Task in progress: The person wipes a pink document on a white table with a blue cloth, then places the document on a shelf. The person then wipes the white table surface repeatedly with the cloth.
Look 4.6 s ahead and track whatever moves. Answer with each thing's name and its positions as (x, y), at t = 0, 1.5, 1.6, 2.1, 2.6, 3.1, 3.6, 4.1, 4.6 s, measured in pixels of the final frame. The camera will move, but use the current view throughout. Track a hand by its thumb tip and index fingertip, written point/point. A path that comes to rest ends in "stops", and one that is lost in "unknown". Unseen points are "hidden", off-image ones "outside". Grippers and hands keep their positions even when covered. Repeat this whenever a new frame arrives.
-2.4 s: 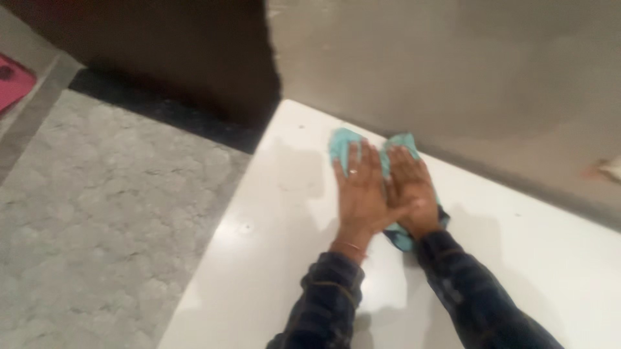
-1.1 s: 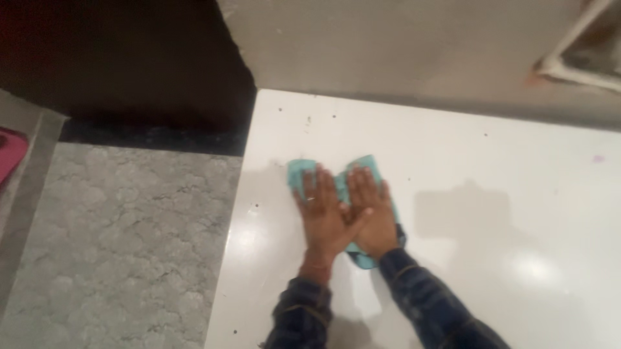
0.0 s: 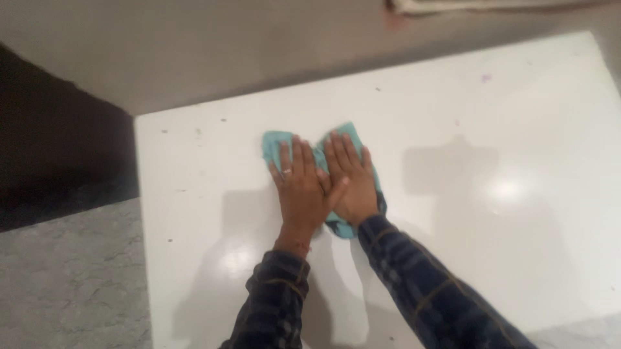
light blue cloth: (328, 176) (486, 231) (502, 220) (517, 201) (531, 187) (538, 185) (548, 164) (553, 127) (529, 188)
left hand: (345, 178)/(305, 144) (511, 250)/(477, 193) (530, 239)/(492, 183) (541, 216)/(516, 160) (556, 201)/(536, 145) (562, 201)/(546, 145) (571, 180)/(560, 123) (578, 136)/(567, 77) (542, 208)/(536, 151)
right hand: (320, 170)/(329, 141) (481, 227)/(495, 196) (498, 218)/(514, 187) (508, 194)/(535, 168) (525, 178)/(554, 155) (528, 177)/(559, 153) (542, 156)/(573, 133) (548, 115)/(578, 96) (521, 181)/(551, 163)

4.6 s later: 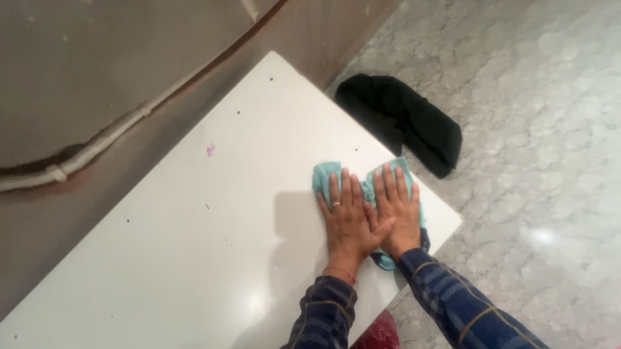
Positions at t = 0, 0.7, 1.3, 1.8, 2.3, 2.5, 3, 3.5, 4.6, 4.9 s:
light blue cloth: (374, 207) (386, 190) (397, 255) (394, 179) (331, 257) (315, 224) (293, 134) (288, 146) (283, 250) (229, 324)
left hand: (394, 217)/(352, 176) (406, 194)/(369, 158) (419, 270)/(377, 224) (411, 179)/(373, 143) (348, 264)/(305, 229) (331, 229)/(290, 199) (307, 132)/(267, 111) (305, 147)/(263, 129) (292, 247)/(252, 234) (242, 321)/(200, 317)
right hand: (366, 203)/(377, 171) (380, 184)/(392, 155) (388, 253)/(397, 219) (383, 168)/(405, 141) (323, 255)/(329, 219) (306, 223)/(314, 188) (286, 132)/(289, 101) (283, 146)/(284, 115) (276, 246)/(270, 215) (227, 327)/(214, 294)

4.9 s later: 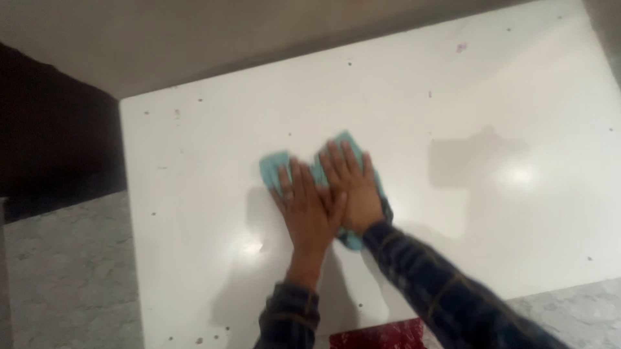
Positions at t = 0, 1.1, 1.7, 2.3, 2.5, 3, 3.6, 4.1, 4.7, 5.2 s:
light blue cloth: (328, 187) (428, 82) (412, 117) (271, 127) (213, 137) (206, 204) (221, 168) (220, 130) (223, 209) (241, 271)
left hand: (346, 192)/(305, 164) (451, 73)/(413, 44) (433, 116)/(394, 86) (278, 125)/(249, 101) (217, 136)/(186, 116) (218, 202)/(178, 191) (234, 162)/(194, 151) (227, 122)/(190, 114) (234, 205)/(195, 195) (252, 271)/(212, 257)
right hand: (324, 189)/(328, 153) (424, 73)/(433, 42) (408, 111)/(416, 80) (265, 121)/(275, 92) (203, 132)/(210, 102) (198, 205)/(193, 174) (216, 166)/(210, 136) (211, 125)/(210, 96) (218, 204)/(215, 173) (238, 268)/(236, 233)

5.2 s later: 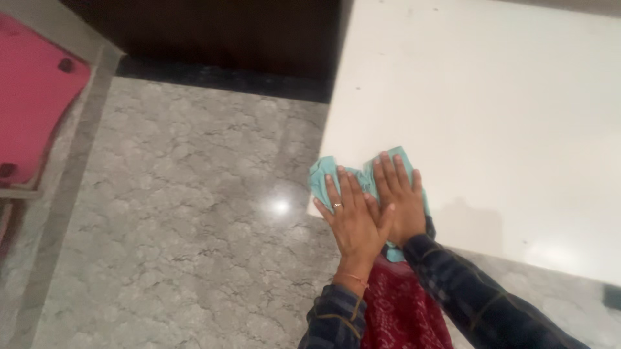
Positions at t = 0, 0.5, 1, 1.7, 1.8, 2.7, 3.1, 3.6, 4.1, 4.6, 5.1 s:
light blue cloth: (373, 198) (446, 228) outside outside outside outside outside outside outside outside (568, 179)
left hand: (393, 202)/(349, 174) (472, 237)/(431, 193) outside outside outside outside outside outside/(618, 157) outside outside (593, 192)/(559, 139)
right hand: (367, 194)/(378, 160) (441, 221)/(460, 191) (615, 247)/outside outside outside outside outside (612, 191)/outside outside outside (555, 172)/(583, 140)

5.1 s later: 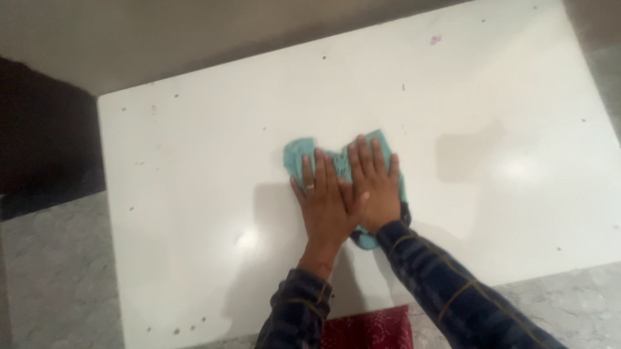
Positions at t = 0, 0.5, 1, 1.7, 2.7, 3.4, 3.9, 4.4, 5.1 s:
light blue cloth: (349, 184) (342, 182) (336, 104) (273, 204) (222, 144) (211, 187) (279, 243) (389, 185) (254, 214)
left hand: (366, 190)/(326, 156) (359, 186)/(320, 152) (351, 101)/(312, 75) (285, 205)/(246, 179) (234, 145)/(192, 126) (226, 188)/(182, 171) (296, 247)/(251, 222) (410, 190)/(372, 154) (264, 216)/(231, 190)
right hand: (342, 180)/(354, 145) (336, 175)/(347, 142) (332, 97)/(349, 68) (270, 198)/(276, 164) (215, 142)/(222, 110) (204, 186)/(208, 152) (273, 240)/(272, 205) (388, 179)/(402, 148) (247, 207)/(259, 176)

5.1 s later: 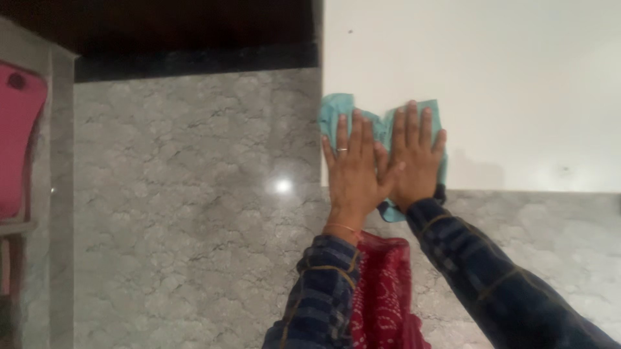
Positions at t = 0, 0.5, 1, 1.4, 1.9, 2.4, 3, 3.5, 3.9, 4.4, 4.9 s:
light blue cloth: (385, 153) (381, 153) (452, 155) (433, 151) (443, 128) (431, 137) (433, 131) (402, 115) (387, 159) (385, 151) (380, 187)
left hand: (403, 158)/(365, 117) (405, 163)/(358, 125) (478, 175)/(439, 122) (453, 167)/(420, 120) (469, 139)/(429, 96) (452, 150)/(419, 102) (454, 144)/(423, 94) (424, 120)/(385, 81) (410, 170)/(367, 126) (412, 160)/(368, 116) (399, 196)/(361, 149)
right hand: (378, 143)/(402, 109) (378, 151)/(392, 113) (448, 156)/(463, 118) (429, 151)/(442, 116) (439, 125)/(452, 89) (425, 134)/(444, 101) (428, 127)/(449, 96) (397, 108)/(420, 76) (383, 153)/(398, 118) (383, 142)/(400, 108) (375, 181)/(391, 145)

